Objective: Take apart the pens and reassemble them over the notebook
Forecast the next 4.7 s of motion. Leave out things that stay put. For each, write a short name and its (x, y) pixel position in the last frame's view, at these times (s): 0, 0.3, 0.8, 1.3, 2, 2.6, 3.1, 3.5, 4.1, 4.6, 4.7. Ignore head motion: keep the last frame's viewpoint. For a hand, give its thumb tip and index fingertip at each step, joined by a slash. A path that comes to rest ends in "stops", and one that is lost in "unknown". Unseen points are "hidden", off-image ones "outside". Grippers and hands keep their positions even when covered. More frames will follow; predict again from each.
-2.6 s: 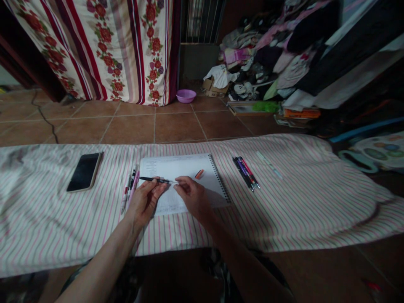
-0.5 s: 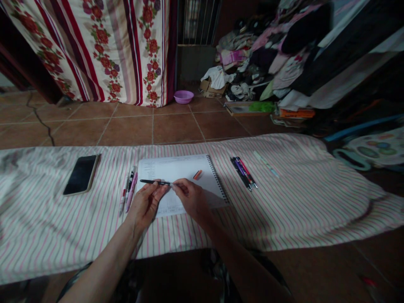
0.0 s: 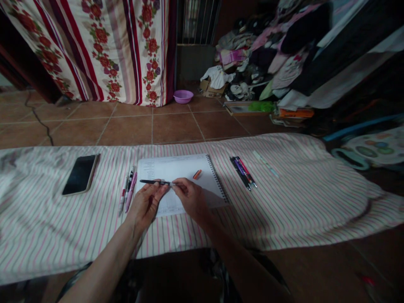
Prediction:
right hand: (174, 187)/(172, 184) (174, 187)/(172, 185) (174, 187)/(172, 185) (174, 187)/(172, 185) (178, 183)/(176, 180) (201, 178)/(191, 172) (198, 178)/(193, 176) (193, 172)/(192, 169) (194, 171)/(195, 167) (191, 172)/(191, 168) (191, 172)/(192, 169)

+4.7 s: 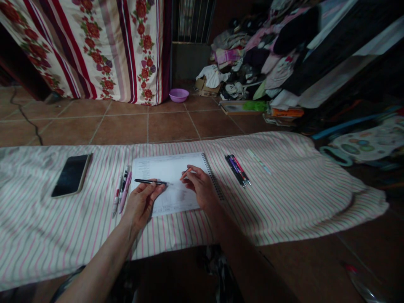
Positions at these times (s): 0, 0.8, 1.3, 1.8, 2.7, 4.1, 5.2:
black pen: (153, 182) (155, 180) (158, 182) (159, 182) (159, 188) stops
orange pen cap: (186, 174) (183, 172) (186, 172) (187, 171) (186, 172) (178, 177) (185, 175)
left hand: (154, 185)/(154, 183) (155, 183)/(154, 181) (155, 182)/(158, 179) (160, 187)/(159, 181) (158, 192)/(162, 182) (170, 184)/(172, 185) (170, 187)/(170, 183)
right hand: (186, 170)/(187, 167) (187, 170)/(187, 169) (189, 169)/(190, 169) (191, 169)/(191, 169) (190, 170)/(191, 168) (180, 176)/(180, 169) (183, 176)/(184, 175)

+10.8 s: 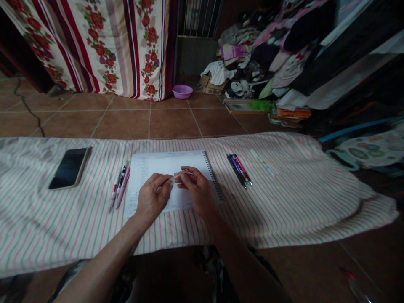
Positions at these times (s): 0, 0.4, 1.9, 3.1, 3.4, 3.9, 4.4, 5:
orange pen cap: (180, 173) (179, 175) (179, 175) (176, 176) (176, 176) (174, 178) (176, 180) (176, 181)
left hand: (169, 182)/(173, 179) (170, 182)/(174, 179) (170, 182)/(174, 179) (169, 182)/(173, 181) (169, 182)/(173, 181) (169, 182)/(172, 183) (170, 183)/(174, 185) (171, 185)/(175, 187)
right hand: (181, 173)/(182, 169) (180, 174)/(180, 170) (180, 174)/(180, 171) (179, 175)/(178, 172) (179, 176)/(178, 173) (178, 175)/(179, 172) (177, 175)/(180, 178) (177, 176)/(179, 179)

